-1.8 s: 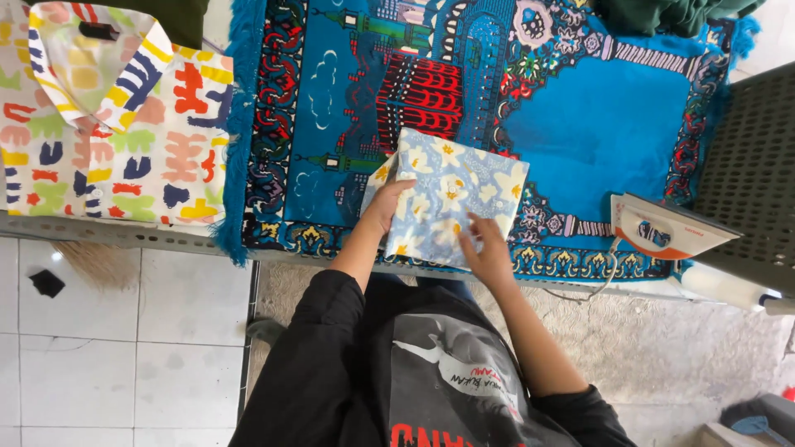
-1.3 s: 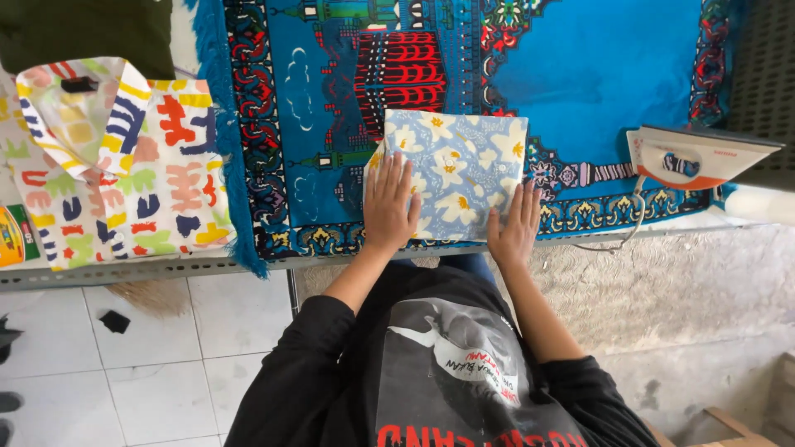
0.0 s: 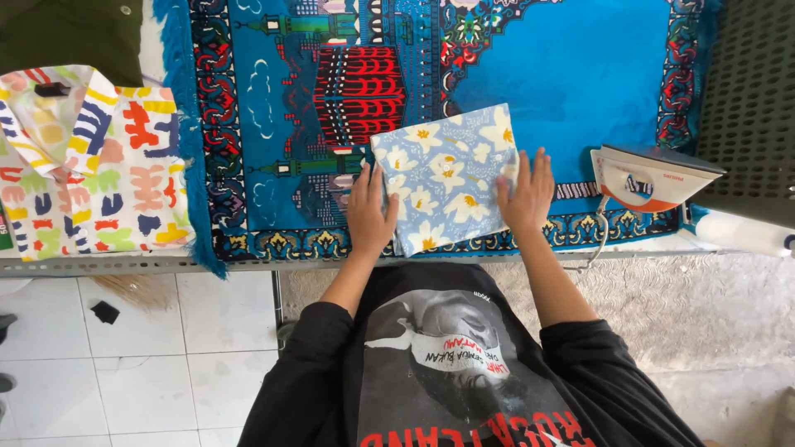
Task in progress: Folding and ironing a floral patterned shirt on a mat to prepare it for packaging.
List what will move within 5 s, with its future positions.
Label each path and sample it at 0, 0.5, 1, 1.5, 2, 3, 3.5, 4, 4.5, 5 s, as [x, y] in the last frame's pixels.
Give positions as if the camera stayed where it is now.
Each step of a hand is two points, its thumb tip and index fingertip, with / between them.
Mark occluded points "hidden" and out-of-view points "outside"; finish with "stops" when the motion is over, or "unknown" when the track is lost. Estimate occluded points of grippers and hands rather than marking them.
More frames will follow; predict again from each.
white spray bottle: [748, 235] [748, 235] [748, 235] [748, 235] [743, 256] [478, 299] [502, 296] [482, 338] [504, 319] [480, 327]
left hand: [393, 192]/[379, 166] [377, 158]/[363, 139] [380, 145]/[374, 140] [399, 193]/[387, 159] [391, 236]/[385, 202] [375, 251]/[372, 218] stops
right hand: [500, 177]/[523, 153] [520, 227]/[543, 204] [544, 245]/[569, 230] [710, 246]/[776, 275] [781, 258]/[779, 258] [466, 294]/[465, 282] [505, 276]/[509, 264] [466, 335]/[469, 323] [504, 305]/[507, 298] [463, 324]/[464, 316]

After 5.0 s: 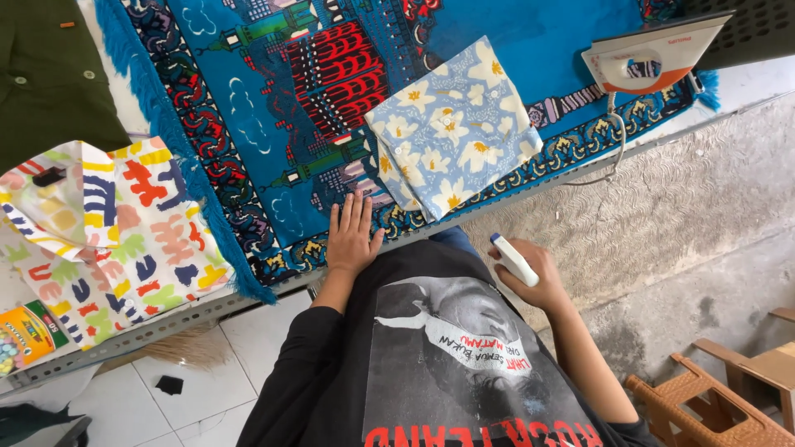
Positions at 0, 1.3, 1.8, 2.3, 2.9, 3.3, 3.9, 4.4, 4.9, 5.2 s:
white spray bottle: [514, 264] [702, 142] [685, 91] [694, 69] stops
white and orange clothes iron: [650, 60] [650, 60] [650, 60] [631, 64] [428, 190] [399, 203] [433, 210] [431, 181] [426, 157] [435, 201]
left hand: [383, 227]/[371, 196] [416, 205]/[400, 179] [420, 210]/[410, 193] [409, 216]/[401, 221] [408, 227]/[403, 225] [395, 233]/[396, 232] [382, 231]/[383, 225] [411, 213]/[396, 181] stops
right hand: [496, 268]/[494, 259] [715, 119]/[749, 109] [680, 86]/[751, 53] [593, 88]/[638, 70] [447, 186]/[452, 166] [414, 198]/[425, 184] [443, 216]/[454, 201] [435, 185]/[448, 179] [428, 158]/[443, 156] [439, 210]/[453, 200]

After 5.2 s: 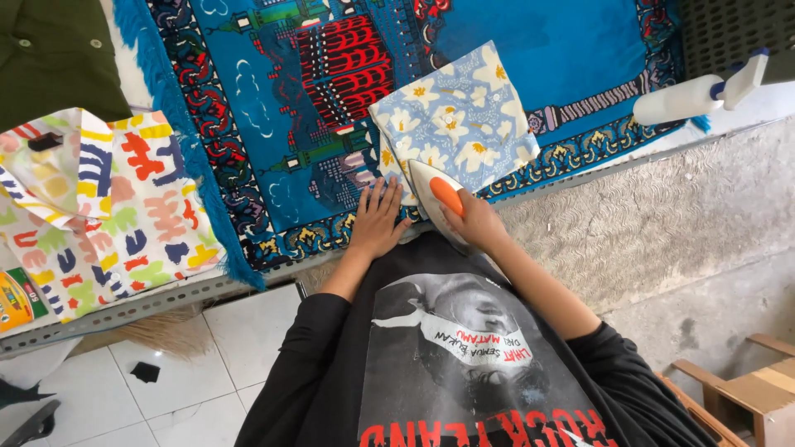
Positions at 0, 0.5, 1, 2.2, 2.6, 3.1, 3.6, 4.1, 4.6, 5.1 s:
white and orange clothes iron: [441, 201] [432, 188] [455, 152] [505, 168] [479, 139] [477, 129] [518, 145] [532, 160] [537, 134] [532, 117]
left hand: [413, 219]/[403, 184] [412, 215]/[401, 180] [411, 211]/[402, 179] [419, 218]/[413, 186] [416, 201]/[400, 172] [426, 203]/[408, 170] stops
right hand: [442, 211]/[456, 203] [435, 195]/[450, 191] [453, 156]/[473, 156] [502, 171]/[517, 172] [473, 138]/[492, 141] [472, 122]/[489, 127] [514, 142]/[531, 148] [528, 159]/[543, 164] [530, 129]/[546, 138] [531, 105]/[537, 115]

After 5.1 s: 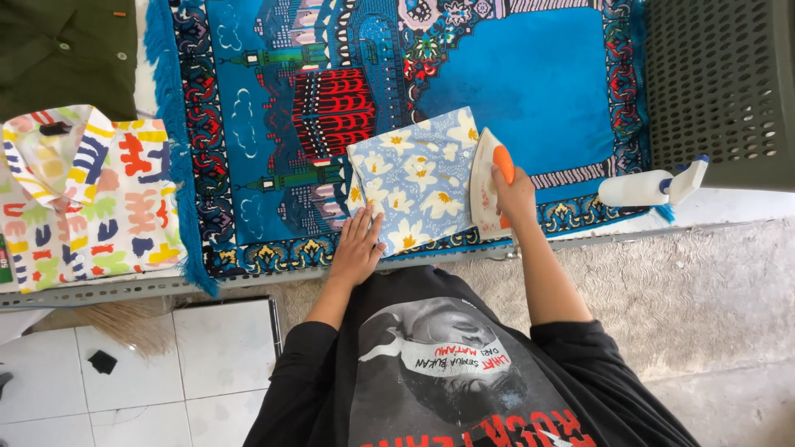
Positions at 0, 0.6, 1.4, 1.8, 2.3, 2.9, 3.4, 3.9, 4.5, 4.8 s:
white and orange clothes iron: [493, 180] [413, 223] [517, 191] [508, 116] [441, 116] [385, 130] [459, 93] [481, 92] [390, 143] [466, 110]
left hand: [387, 242]/[382, 213] [381, 249]/[361, 216] [412, 250]/[406, 214] [409, 249]/[402, 215] [412, 240]/[397, 211] [419, 248]/[397, 214] [419, 251]/[397, 215] [368, 261]/[365, 265] [396, 250]/[390, 261] [396, 249]/[389, 261]
right hand: [494, 170]/[501, 179] [409, 236]/[422, 230] [516, 191]/[530, 198] [538, 131]/[527, 119] [472, 112]/[456, 108] [412, 123]/[396, 117] [486, 85]/[476, 78] [506, 85]/[496, 74] [412, 126]/[399, 119] [484, 99]/[478, 88]

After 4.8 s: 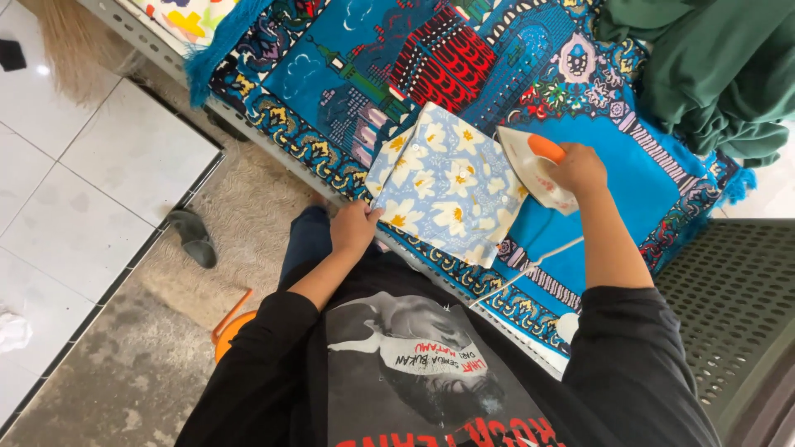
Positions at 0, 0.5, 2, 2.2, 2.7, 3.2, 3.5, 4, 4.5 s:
light blue floral shirt: [450, 185] [450, 185] [453, 186] [450, 185] [460, 179] [458, 194] [457, 154] [454, 155] [459, 165]
white and orange clothes iron: [540, 164] [614, 223] [580, 289] stops
left hand: [381, 212]/[366, 215] [384, 212]/[368, 210] [408, 190]/[402, 195] [386, 145]/[371, 141] [419, 122]/[414, 88] [425, 111]/[429, 98] [418, 69]/[408, 57] [383, 172]/[372, 170] [388, 193]/[384, 188]
right hand: [551, 168]/[554, 155] [609, 232]/[619, 235] [407, 213]/[409, 191] [408, 217]/[406, 198] [436, 233]/[430, 211] [533, 229]/[534, 219] [525, 191]/[534, 200] [444, 228]/[460, 238] [469, 240]/[469, 240]

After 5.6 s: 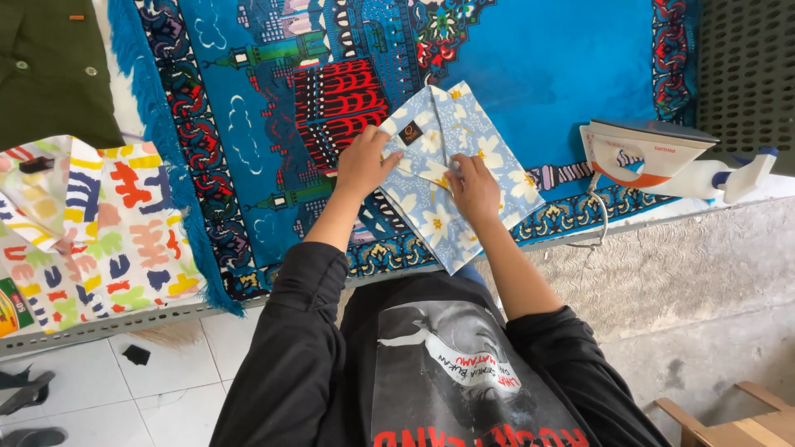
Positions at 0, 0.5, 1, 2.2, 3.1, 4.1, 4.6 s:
white spray bottle: [702, 180] [702, 180] [702, 180] [685, 228] [527, 269] [687, 194] [683, 203]
white and orange clothes iron: [638, 154] [638, 154] [638, 154] [638, 154] [638, 154] [638, 154] [619, 134]
left hand: [400, 158]/[388, 142] [397, 153]/[393, 132] [438, 202]/[442, 171] [421, 208]/[425, 179] [422, 211]/[427, 185] [417, 214]/[398, 172] [384, 193]/[387, 168]
right hand: [447, 172]/[455, 157] [444, 197]/[432, 177] [458, 222]/[453, 196] [706, 225]/[752, 213] [516, 270]/[512, 253] [659, 203]/[719, 208] [606, 149]/[631, 139]

